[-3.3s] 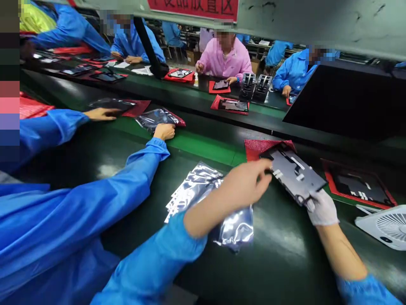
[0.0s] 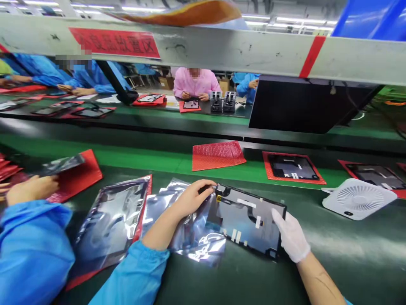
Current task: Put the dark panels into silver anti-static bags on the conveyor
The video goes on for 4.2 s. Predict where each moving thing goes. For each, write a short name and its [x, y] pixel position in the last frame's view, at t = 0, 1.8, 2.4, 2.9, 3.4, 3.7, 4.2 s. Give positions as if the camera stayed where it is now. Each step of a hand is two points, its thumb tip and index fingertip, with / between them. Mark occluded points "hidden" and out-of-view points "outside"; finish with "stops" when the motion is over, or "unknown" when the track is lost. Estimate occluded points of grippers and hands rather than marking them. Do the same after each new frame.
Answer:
dark panel with metal back: [246, 220] [194, 160] stops
dark panel with metal back: [292, 167] [292, 167] [292, 167] [264, 165] [249, 164] [246, 202] [239, 222]
silver anti-static bag: [189, 224] [194, 160] stops
left hand: [213, 188]/[216, 185] [231, 211]/[231, 195] [218, 194]/[217, 197] [216, 191]/[219, 188] [217, 200]/[215, 198] [214, 191]/[216, 194] [215, 193]/[218, 187]
right hand: [270, 209]/[263, 207] [246, 156]/[247, 161] [284, 167]/[291, 171] [277, 164]/[291, 169] [270, 155]/[270, 161] [290, 205]/[288, 197] [285, 217]/[277, 208]

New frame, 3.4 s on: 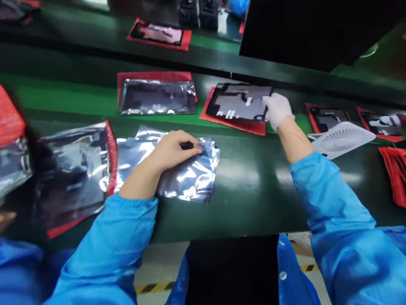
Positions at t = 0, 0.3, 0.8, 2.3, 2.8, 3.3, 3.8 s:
dark panel with metal back: [240, 103] [254, 141] [247, 162] [177, 164] [172, 158] [151, 159] [197, 102]
silver anti-static bag: [171, 169] [175, 171] [170, 170] [163, 168] [161, 161] [150, 159] [197, 102]
left hand: [201, 150]/[198, 148] [196, 141]/[199, 144] [197, 142]/[201, 137] [155, 120]/[174, 110] [177, 125]/[178, 134] [178, 122]/[182, 132] [217, 159]/[218, 153]
right hand: [262, 99]/[260, 107] [277, 151]/[275, 144] [271, 162]/[263, 155] [174, 147]/[184, 125] [193, 147]/[189, 146] [172, 165]/[180, 132] [234, 112]/[234, 112]

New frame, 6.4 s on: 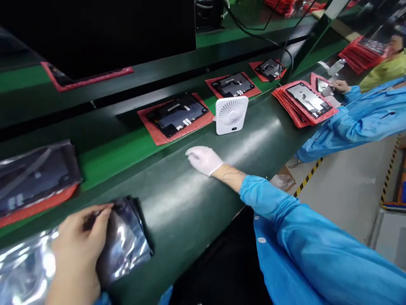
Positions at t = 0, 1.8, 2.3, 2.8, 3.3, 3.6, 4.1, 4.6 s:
dark panel with metal back: [176, 114] [176, 114] [158, 140] [135, 172] [134, 216] [55, 289] [83, 164] [107, 138]
silver anti-static bag: [76, 254] [76, 254] [90, 246] [84, 250] [63, 281] [55, 288] [86, 163] [106, 138]
left hand: [108, 213]/[116, 205] [96, 199]/[98, 183] [108, 202]/[113, 203] [89, 203]/[105, 194] [78, 208]/[96, 194] [18, 230]/[53, 200] [86, 283]/[104, 249] [199, 270]/[203, 257]
right hand: [191, 158]/[186, 159] [185, 121]/[181, 117] unknown

